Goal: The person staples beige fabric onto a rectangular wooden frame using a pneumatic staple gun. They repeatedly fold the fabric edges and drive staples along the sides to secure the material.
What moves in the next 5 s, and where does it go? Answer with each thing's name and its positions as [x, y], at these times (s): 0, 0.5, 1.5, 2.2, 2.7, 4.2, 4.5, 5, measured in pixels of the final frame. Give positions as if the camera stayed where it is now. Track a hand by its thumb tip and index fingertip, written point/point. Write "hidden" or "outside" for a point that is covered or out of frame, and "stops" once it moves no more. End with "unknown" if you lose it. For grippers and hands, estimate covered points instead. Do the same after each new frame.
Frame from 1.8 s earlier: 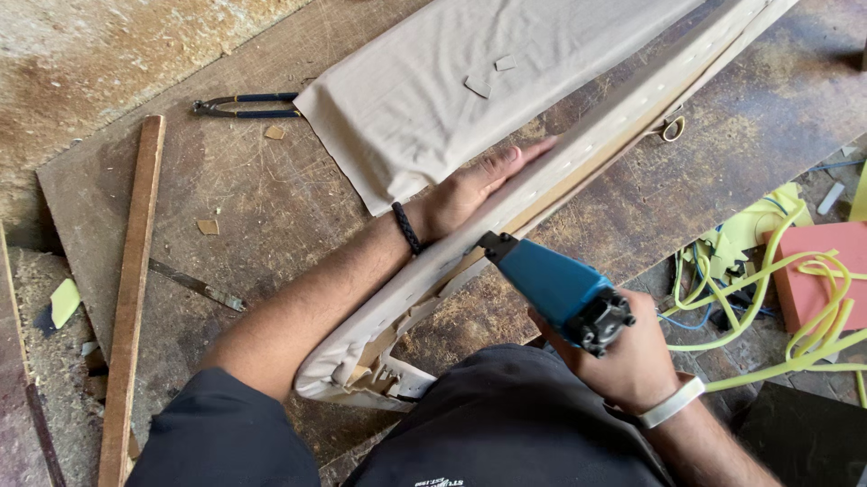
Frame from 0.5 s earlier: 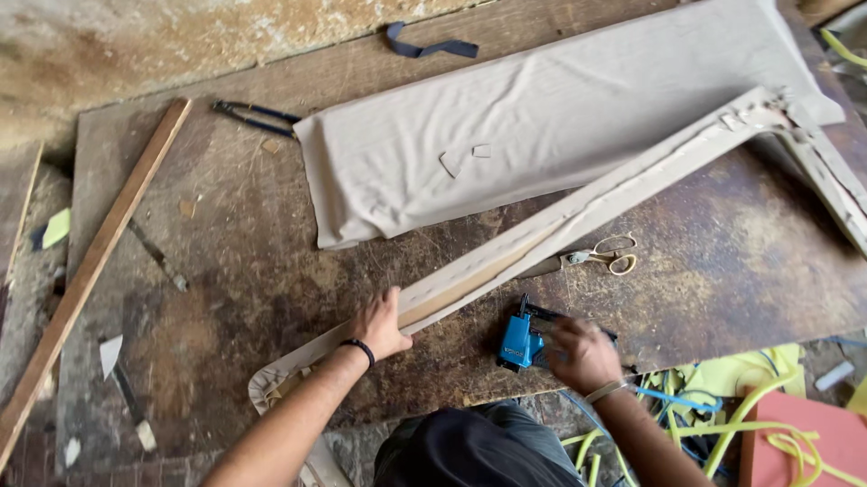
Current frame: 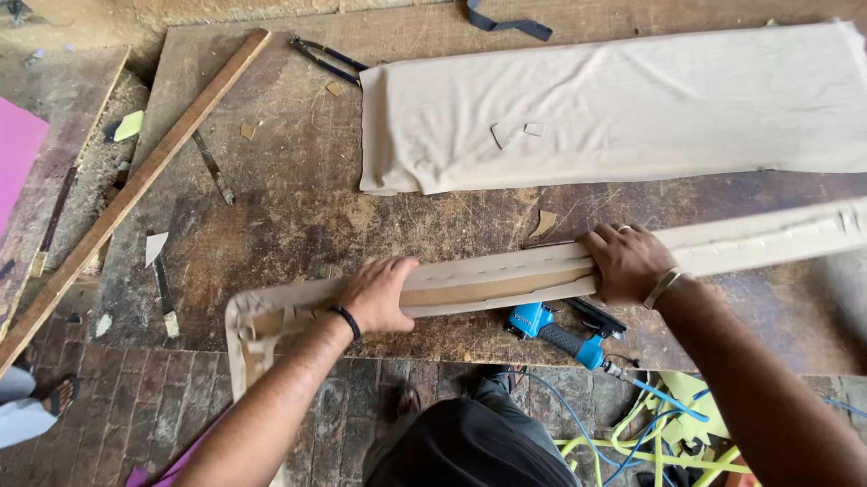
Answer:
blue pneumatic staple gun: [562, 331] [562, 331] [562, 331] [562, 331] [544, 330] [594, 334] stops
fabric-covered wooden frame: [562, 271] [590, 303] [496, 386] [439, 286] [442, 283] [499, 267] [514, 267] [524, 265]
left hand: [412, 328]/[415, 261] [404, 335]/[406, 286] [425, 435]/[437, 402] [380, 314]/[395, 288] [378, 318]/[390, 286] [425, 307]/[448, 269] [447, 315]/[465, 269] [581, 225]/[589, 210]
right hand: [597, 279]/[586, 237] [617, 339]/[644, 332] [433, 391]/[459, 381] [483, 312]/[513, 290] [528, 363]/[543, 321] [591, 229]/[582, 233] [625, 232]/[607, 232] [615, 245]/[599, 248]

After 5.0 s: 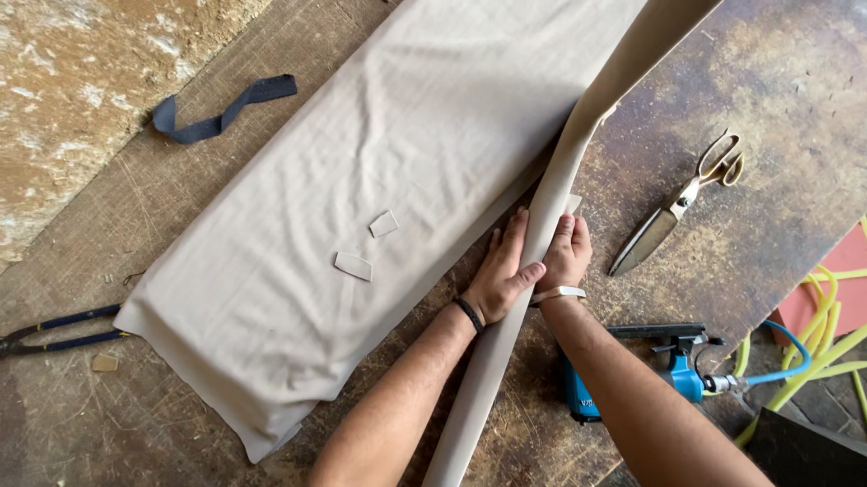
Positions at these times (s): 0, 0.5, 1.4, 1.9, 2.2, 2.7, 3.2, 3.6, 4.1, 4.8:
blue pneumatic staple gun: [643, 372] [643, 372] [619, 377] [619, 246] [602, 254] [589, 284] [622, 332] stops
fabric-covered wooden frame: [504, 331] [492, 336] [473, 334] [472, 340] [466, 347] [466, 340] [469, 354] [473, 367] [477, 372] [476, 365]
left hand: [537, 268]/[519, 210] [541, 231]/[529, 193] [520, 253]/[519, 191] [519, 253]/[519, 189] [519, 254]/[515, 190] [513, 263]/[519, 184] [529, 252]/[527, 185] [516, 261]/[517, 206] [475, 349]/[477, 297] [501, 331]/[487, 270]
right hand: [569, 216]/[553, 227] [561, 208]/[547, 216] [597, 424]/[593, 344] [606, 239]/[595, 241] [591, 249]/[580, 253] [577, 278]/[571, 282] [533, 352]/[540, 324] [496, 326]/[498, 328] [521, 299]/[506, 303] [521, 298]/[502, 305]

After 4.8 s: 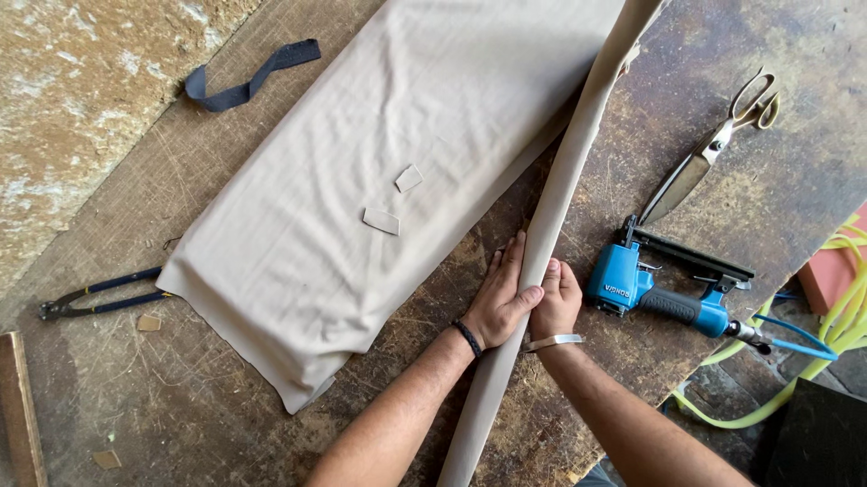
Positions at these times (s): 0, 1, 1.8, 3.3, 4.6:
blue pneumatic staple gun: [664, 284] [664, 284] [661, 286] [617, 270] [660, 297]
fabric-covered wooden frame: [515, 325] [511, 315] [497, 334] [494, 343] [513, 355]
left hand: [542, 287]/[521, 230] [562, 243]/[543, 189] [530, 272]/[525, 211] [528, 279]/[527, 209] [549, 270]/[545, 211]
right hand: [556, 257]/[537, 265] [557, 237]/[544, 242] [603, 316]/[636, 279] [609, 294]/[627, 271] [521, 341]/[515, 340]

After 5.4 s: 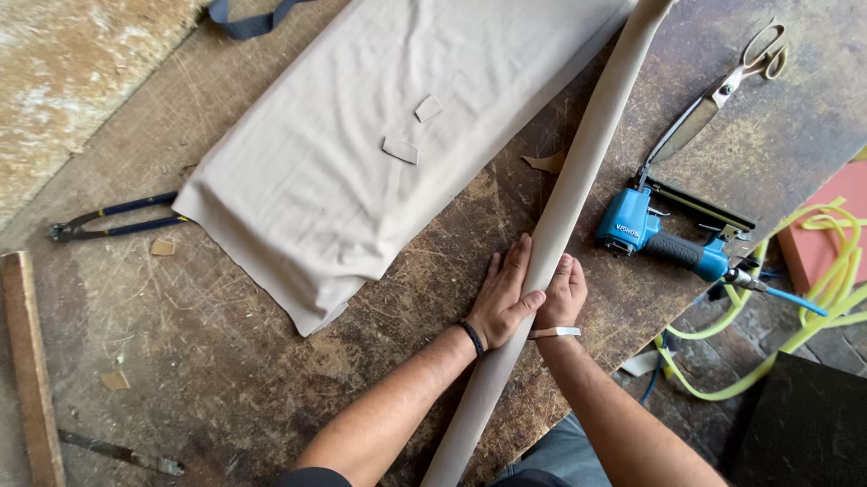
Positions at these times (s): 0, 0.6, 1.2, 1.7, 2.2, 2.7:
blue pneumatic staple gun: [671, 233] [671, 233] [662, 235] [610, 262] [589, 296] [644, 254]
fabric-covered wooden frame: [531, 295] [532, 284] [507, 297] [501, 298] [498, 303] [504, 306]
left hand: [542, 289]/[525, 232] [554, 254]/[539, 208] [534, 271]/[531, 209] [523, 271]/[517, 210] [517, 273]/[519, 207] [533, 268]/[530, 209]
right hand: [567, 255]/[549, 258] [559, 235]/[545, 242] [626, 262]/[652, 215] [590, 258]/[597, 263] [567, 295]/[579, 308] [597, 280]/[602, 267]

